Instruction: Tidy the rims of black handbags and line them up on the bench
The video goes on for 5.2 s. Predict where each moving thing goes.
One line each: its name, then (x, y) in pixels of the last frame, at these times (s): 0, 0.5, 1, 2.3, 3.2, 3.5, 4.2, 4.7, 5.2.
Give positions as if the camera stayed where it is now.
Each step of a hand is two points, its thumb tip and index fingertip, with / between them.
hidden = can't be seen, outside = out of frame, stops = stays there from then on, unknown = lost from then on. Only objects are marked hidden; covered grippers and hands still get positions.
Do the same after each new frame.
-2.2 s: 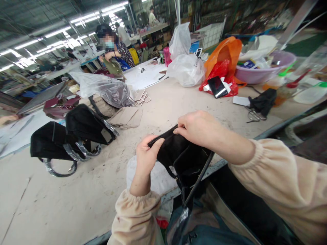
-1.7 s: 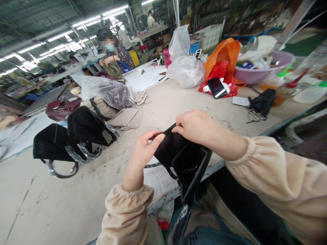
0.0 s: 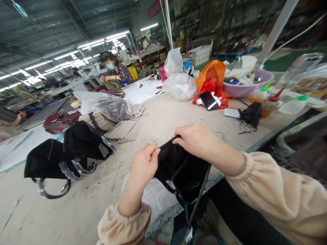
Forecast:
black handbag: (184, 171) (188, 173) (189, 174) (189, 174) (190, 174) stops
left hand: (158, 149)/(161, 151) (168, 146)/(166, 151) (169, 147)/(166, 152) (169, 148)/(166, 154) (170, 149)/(167, 155) (172, 150)/(168, 156) stops
right hand: (175, 139)/(180, 139) (180, 142)/(180, 138) (182, 139)/(180, 142) (185, 138)/(185, 141) (179, 141)/(178, 139) (183, 139)/(178, 141) (181, 142)/(178, 142) (188, 138)/(178, 139) (183, 141)/(180, 141)

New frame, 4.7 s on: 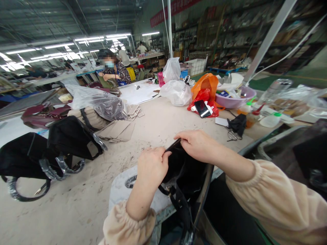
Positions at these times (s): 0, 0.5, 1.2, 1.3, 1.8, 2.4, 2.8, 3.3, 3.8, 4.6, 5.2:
black handbag: (186, 176) (187, 175) (187, 175) (187, 175) (187, 177) (186, 174) (185, 172) (186, 173) (187, 180) (191, 184) (190, 178)
left hand: (168, 152)/(164, 158) (168, 152)/(164, 158) (168, 153)/(164, 159) (169, 153)/(164, 159) (167, 152)/(163, 159) (167, 151)/(164, 158) (166, 150)/(163, 158) (166, 149)/(162, 157) (170, 155)/(167, 161) (173, 159)/(172, 164) (171, 157)/(169, 163)
right hand: (184, 140)/(175, 141) (179, 143)/(176, 143) (179, 143)/(177, 144) (182, 143)/(177, 144) (180, 144)/(179, 147) (180, 142)/(184, 145) (179, 141)/(184, 145) (181, 142)/(179, 145) (181, 145)/(178, 149) (183, 149)/(180, 151) (197, 142)/(194, 143)

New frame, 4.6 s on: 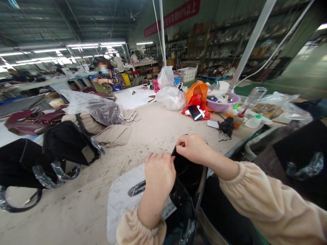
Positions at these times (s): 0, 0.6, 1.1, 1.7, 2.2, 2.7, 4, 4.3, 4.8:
black handbag: (189, 178) (188, 173) (187, 169) (185, 172) (184, 170) (182, 168) (186, 164) stops
left hand: (172, 157)/(171, 162) (170, 156)/(168, 161) (169, 153)/(165, 160) (169, 152)/(165, 158) (169, 151)/(165, 160) (169, 150)/(165, 159) (172, 143)/(170, 149) (173, 144)/(171, 151) (174, 141)/(172, 148)
right hand: (181, 148)/(178, 150) (192, 141)/(189, 142) (202, 139)/(197, 131) (183, 147)/(186, 149) (181, 141)/(183, 144) (180, 141)/(183, 142) (186, 136)/(186, 138) stops

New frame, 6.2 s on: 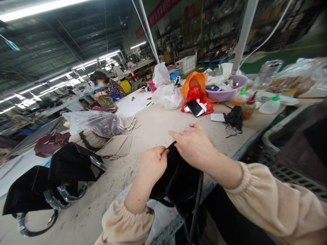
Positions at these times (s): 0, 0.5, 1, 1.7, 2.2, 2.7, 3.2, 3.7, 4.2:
black handbag: (179, 181) (179, 181) (179, 179) (178, 190) (174, 203) (163, 200) (154, 200) (154, 196) (155, 195)
left hand: (167, 150)/(167, 157) (170, 149)/(170, 149) (168, 147)/(168, 144) (165, 147)/(163, 148) (151, 161)/(148, 162) (121, 207)/(116, 222) (114, 220)/(110, 242) (114, 222)/(107, 242) (121, 212)/(116, 211)
right hand: (178, 143)/(172, 135) (177, 143)/(170, 131) (192, 144)/(191, 128) (209, 242)/(195, 202) (230, 242)/(203, 208) (194, 158)/(180, 144) (167, 159)/(159, 154) (165, 160)/(161, 157) (163, 157)/(163, 159)

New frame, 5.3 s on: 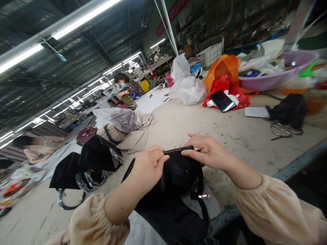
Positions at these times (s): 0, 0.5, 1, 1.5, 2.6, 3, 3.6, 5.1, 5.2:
black handbag: (171, 193) (169, 194) (169, 193) (169, 192) (162, 186) (161, 188) (155, 187) (154, 187) (156, 185)
left hand: (167, 156)/(164, 165) (167, 155)/(164, 163) (167, 155)/(162, 164) (167, 155)/(162, 164) (159, 154)/(155, 163) (159, 153)/(155, 163) (151, 155)/(147, 163) (153, 162)/(148, 168) (150, 160)/(148, 166)
right hand: (183, 153)/(182, 154) (178, 157)/(176, 153) (177, 163)/(176, 154) (176, 155)/(183, 158) (175, 152)/(182, 158) (168, 154)/(172, 154) (169, 150)/(176, 156) (162, 152)/(167, 159) (165, 151)/(169, 158)

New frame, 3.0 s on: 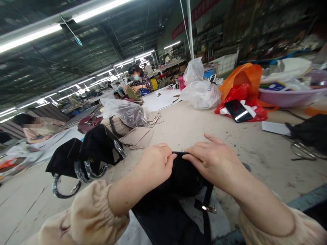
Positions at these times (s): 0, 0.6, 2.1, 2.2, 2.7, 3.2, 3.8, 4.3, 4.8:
black handbag: (175, 193) (168, 192) (168, 191) (170, 190) (172, 188) (175, 189) (181, 191) (184, 190) (191, 187)
left hand: (175, 154)/(169, 164) (166, 155)/(159, 163) (168, 162)/(161, 169) (165, 160)/(161, 166) (168, 152)/(159, 161) (170, 150)/(161, 160) (172, 152)/(166, 161) (176, 153)/(167, 163) (181, 148)/(173, 158)
right hand: (187, 156)/(189, 157) (188, 153)/(195, 160) (180, 154)/(184, 162) (183, 153)/(187, 161) (187, 154)/(192, 162) (188, 155)/(194, 163) (184, 153)/(186, 161) (192, 153)/(195, 161) (197, 152)/(200, 159)

